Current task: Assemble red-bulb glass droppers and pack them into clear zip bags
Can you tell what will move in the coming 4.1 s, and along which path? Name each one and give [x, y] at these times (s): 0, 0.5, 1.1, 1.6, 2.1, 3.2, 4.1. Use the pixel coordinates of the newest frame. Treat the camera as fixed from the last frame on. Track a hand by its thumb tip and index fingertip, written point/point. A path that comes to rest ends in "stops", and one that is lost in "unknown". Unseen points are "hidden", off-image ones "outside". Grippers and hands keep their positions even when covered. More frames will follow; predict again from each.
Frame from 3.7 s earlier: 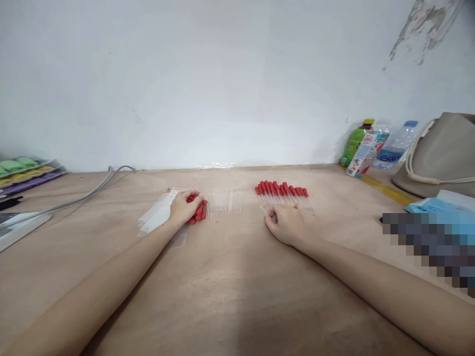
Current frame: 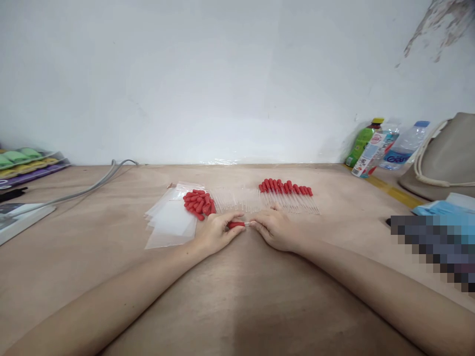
red rubber bulb: [236, 224] [263, 187] [258, 186] stops
clear glass dropper tube: [252, 224] [276, 197] [262, 199] hidden hidden hidden hidden
red rubber bulb: hidden hidden hidden hidden hidden [199, 198] [240, 213]
clear glass dropper tube: hidden hidden hidden hidden [257, 199] [261, 211] [256, 216]
left hand: [243, 228]/[244, 214] [238, 226]/[240, 211] [240, 226]/[241, 217] [239, 226]/[242, 219] [240, 226]/[242, 220] [208, 200]/[208, 198] [238, 217]/[235, 216]
right hand: [254, 222]/[255, 230] [274, 196]/[275, 203] [262, 191]/[267, 197] [260, 199]/[264, 199] [260, 194]/[262, 199] [266, 218]/[263, 217] [264, 221]/[257, 216]

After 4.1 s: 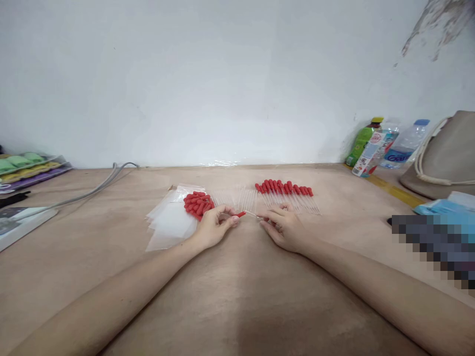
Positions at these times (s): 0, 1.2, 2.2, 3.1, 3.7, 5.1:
red rubber bulb: [240, 215] [238, 227] [235, 227] [258, 187] stops
clear glass dropper tube: [256, 217] [254, 225] [252, 228] [265, 198] hidden hidden
left hand: [239, 218]/[236, 217] [244, 229]/[245, 228] [243, 231]/[245, 218] [244, 231]/[246, 230] [244, 231]/[246, 229] [219, 208]/[221, 207]
right hand: [265, 222]/[257, 217] [263, 224]/[256, 227] [254, 225]/[254, 235] [264, 190]/[268, 198] [258, 199]/[261, 201] [269, 215]/[264, 213]

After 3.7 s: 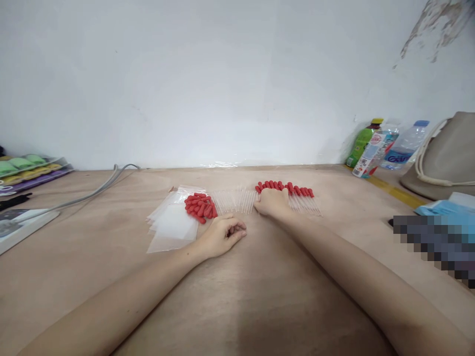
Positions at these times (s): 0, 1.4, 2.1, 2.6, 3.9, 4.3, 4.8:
red rubber bulb: hidden [223, 205] [239, 220] [240, 228] [251, 225] [259, 189] [258, 188]
clear glass dropper tube: hidden [263, 210] [256, 222] [257, 227] [266, 229] [265, 201] hidden
left hand: [245, 232]/[247, 231] [220, 209]/[222, 208] [244, 224]/[243, 221] [246, 230]/[248, 230] [245, 233]/[247, 217] [249, 237]/[255, 226] [248, 238]/[256, 226]
right hand: [259, 201]/[262, 203] [270, 216]/[265, 215] [264, 225]/[261, 228] [264, 225]/[261, 229] [268, 228]/[272, 236] [268, 190]/[271, 198] [258, 191]/[265, 198]

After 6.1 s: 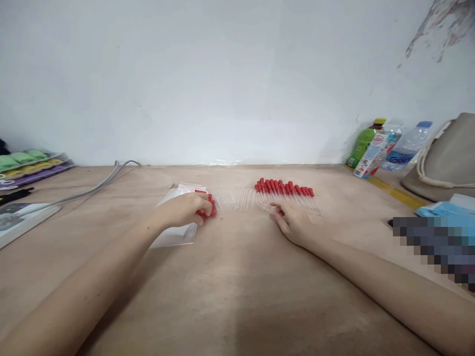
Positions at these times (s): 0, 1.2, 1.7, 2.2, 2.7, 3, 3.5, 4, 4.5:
red rubber bulb: [202, 213] [240, 220] [241, 224] [239, 226] [237, 228] [235, 227] [245, 222] [259, 187] [258, 187]
clear glass dropper tube: [269, 207] [257, 221] [256, 226] [256, 226] [254, 228] [252, 226] [261, 222] [266, 199] hidden
left hand: [204, 218]/[208, 220] [244, 223]/[237, 219] [245, 226]/[245, 227] [246, 230]/[247, 224] [246, 232]/[248, 218] [244, 231]/[246, 218] [245, 231]/[245, 213] [245, 233]/[248, 224] [245, 234]/[248, 225]
right hand: [274, 213]/[269, 207] [267, 225]/[265, 226] [263, 228]/[260, 231] [265, 226]/[262, 230] [260, 226]/[263, 235] [255, 226]/[256, 236] [264, 221]/[265, 227] [270, 190]/[273, 198] [255, 192]/[260, 196]

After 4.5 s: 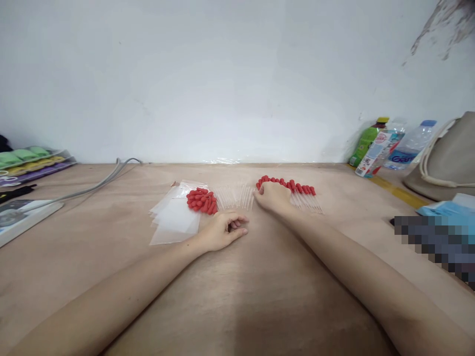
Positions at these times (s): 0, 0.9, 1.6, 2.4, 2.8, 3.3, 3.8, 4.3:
red rubber bulb: hidden [212, 200] [236, 212] [242, 220] [244, 225] [241, 226] [241, 226] [260, 187]
clear glass dropper tube: hidden [268, 207] [262, 215] [257, 223] [257, 225] [256, 226] [255, 227] [268, 198]
left hand: [247, 231]/[250, 223] [217, 202]/[213, 202] [237, 215]/[238, 212] [246, 223]/[251, 221] [248, 228]/[251, 225] [249, 229]/[253, 218] [249, 230]/[254, 215] [246, 227]/[251, 222]
right hand: [257, 191]/[262, 194] [270, 209]/[272, 212] [268, 219]/[265, 219] [262, 225]/[259, 226] [262, 225]/[259, 227] [260, 224]/[263, 232] [256, 225]/[258, 235] [268, 192]/[272, 201]

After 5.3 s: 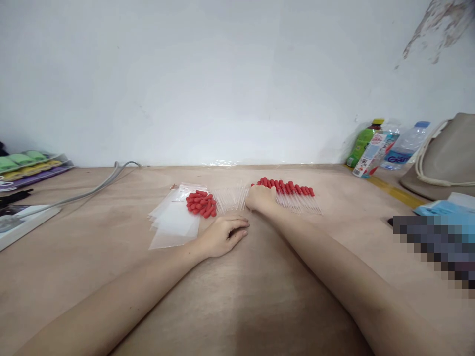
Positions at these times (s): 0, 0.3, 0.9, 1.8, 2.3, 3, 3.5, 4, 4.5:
red rubber bulb: hidden hidden [211, 200] [239, 218] [242, 228] [239, 228] [240, 230] [265, 188] [257, 185]
clear glass dropper tube: hidden [248, 193] [270, 210] [255, 221] [256, 228] [255, 228] [254, 230] [276, 200] [261, 197]
left hand: [247, 231]/[253, 227] [241, 227]/[244, 222] [213, 203]/[210, 205] [244, 221]/[247, 216] [246, 231]/[252, 218] [247, 232]/[253, 213] [248, 233]/[252, 212] [243, 227]/[247, 220] [244, 228]/[245, 228]
right hand: [251, 197]/[251, 197] [251, 194]/[254, 194] [273, 213]/[277, 216] [260, 224]/[258, 224] [261, 228]/[257, 230] [260, 227]/[260, 233] [254, 228]/[256, 237] [273, 194]/[274, 205] [258, 189]/[263, 193]

